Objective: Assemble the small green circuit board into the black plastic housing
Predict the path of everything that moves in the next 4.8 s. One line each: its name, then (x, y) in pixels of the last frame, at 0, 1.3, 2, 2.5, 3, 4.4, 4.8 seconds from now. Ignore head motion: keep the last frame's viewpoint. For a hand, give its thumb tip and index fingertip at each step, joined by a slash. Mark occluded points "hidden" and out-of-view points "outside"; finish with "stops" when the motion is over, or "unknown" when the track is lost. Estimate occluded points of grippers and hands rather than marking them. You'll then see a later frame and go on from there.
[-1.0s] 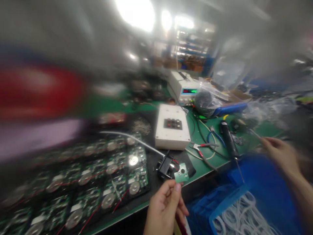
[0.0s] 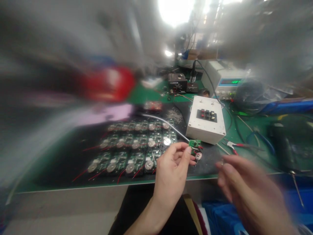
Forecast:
left hand: (190, 148)/(189, 148) (192, 156)/(192, 155) (187, 155)/(191, 154) (187, 155)/(191, 154) (187, 156)/(192, 154) (191, 149)/(193, 149) (191, 151)/(193, 148)
right hand: (223, 167)/(223, 160) (197, 152)/(199, 151) (199, 153)/(198, 150) (200, 152)/(197, 150) (201, 155)/(200, 149) (197, 150)/(202, 150) (201, 150)/(201, 147)

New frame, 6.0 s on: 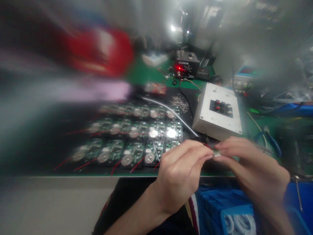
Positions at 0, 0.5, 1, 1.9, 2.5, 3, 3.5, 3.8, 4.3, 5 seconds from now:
small green circuit board: (216, 153) (215, 153) (216, 156) (218, 160) (221, 163) (220, 163) (220, 164) (219, 163) (212, 144) (209, 141)
black plastic housing with white cable: (203, 143) (195, 145) (195, 145) (195, 145) (195, 145) (195, 145) (195, 145) (195, 145) (199, 148) (204, 151)
left hand: (206, 156)/(214, 156) (205, 164)/(215, 161) (211, 170)/(219, 162) (214, 178)/(225, 171) (220, 179)/(227, 174) (219, 186)/(223, 178) (219, 186)/(223, 178) (212, 178)/(221, 170) (205, 149)/(210, 146) (203, 143)/(204, 140)
right hand: (217, 157)/(222, 157) (223, 159)/(223, 160) (221, 163)/(227, 159) (226, 166)/(230, 164) (226, 170)/(232, 167) (227, 172)/(232, 170) (224, 169)/(229, 167) (225, 175)/(229, 171) (216, 151)/(220, 148) (212, 147)/(216, 145)

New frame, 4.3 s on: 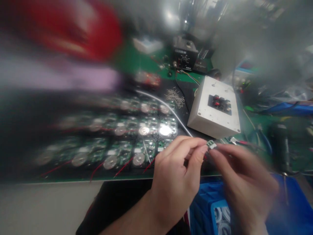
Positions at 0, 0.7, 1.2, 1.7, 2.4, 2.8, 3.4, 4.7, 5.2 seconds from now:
black plastic housing with white cable: (195, 148) (202, 153) (202, 153) (202, 154) (202, 152) (202, 152) (201, 153) hidden hidden
left hand: (203, 150)/(208, 147) (201, 144)/(202, 140) (201, 145)/(203, 141) (199, 146)/(205, 145) (198, 142)/(203, 140) (199, 143)/(203, 140) (206, 149)/(208, 144) (209, 153)/(214, 149) (206, 155)/(212, 146)
right hand: (215, 152)/(219, 149) (210, 147)/(214, 145) (208, 147)/(214, 146) (208, 150)/(213, 148) (209, 146)/(212, 144) (208, 145)/(212, 143) (209, 147)/(214, 143) (212, 149)/(217, 150) (210, 149)/(215, 149)

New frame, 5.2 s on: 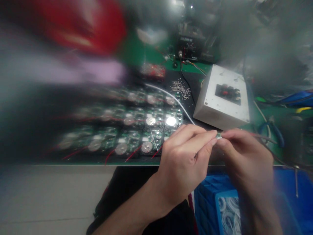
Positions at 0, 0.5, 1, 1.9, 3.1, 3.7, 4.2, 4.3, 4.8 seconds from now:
small green circuit board: (218, 136) (219, 145) (221, 152) (221, 150) (212, 139) (214, 134) (213, 136) (214, 136) (221, 136)
black plastic housing with white cable: hidden hidden (204, 137) (204, 137) hidden hidden (212, 145) (212, 145) hidden
left hand: (212, 142)/(219, 134) (214, 146)/(218, 140) (212, 160)/(217, 154) (215, 155)/(219, 152) (208, 144)/(212, 137) (213, 144)/(217, 140) (216, 146)/(217, 133) (216, 147)/(217, 134) (219, 143)/(221, 140)
right hand: (216, 138)/(221, 138) (219, 147)/(225, 145) (223, 156)/(227, 155) (223, 153)/(224, 155) (221, 149)/(223, 146) (224, 149)/(229, 148) (223, 138)/(226, 138) (222, 139)/(226, 138) (222, 143)/(227, 142)

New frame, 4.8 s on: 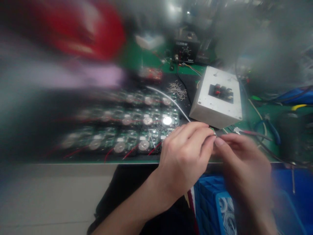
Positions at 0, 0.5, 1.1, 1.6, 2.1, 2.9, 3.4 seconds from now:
small green circuit board: (214, 133) (213, 131) (213, 134) (213, 142) (210, 152) (206, 149) (210, 144)
left hand: (211, 139)/(214, 137) (212, 141)/(213, 137) (212, 145)/(215, 140) (213, 147)/(217, 140) (203, 147)/(213, 152) (171, 171)/(178, 167) (166, 175)/(163, 170)
right hand: (215, 140)/(220, 139) (216, 142)/(216, 138) (216, 148)/(216, 142) (220, 153)/(220, 150) (220, 157)/(217, 156) (216, 162)/(215, 158) (219, 159)/(224, 151)

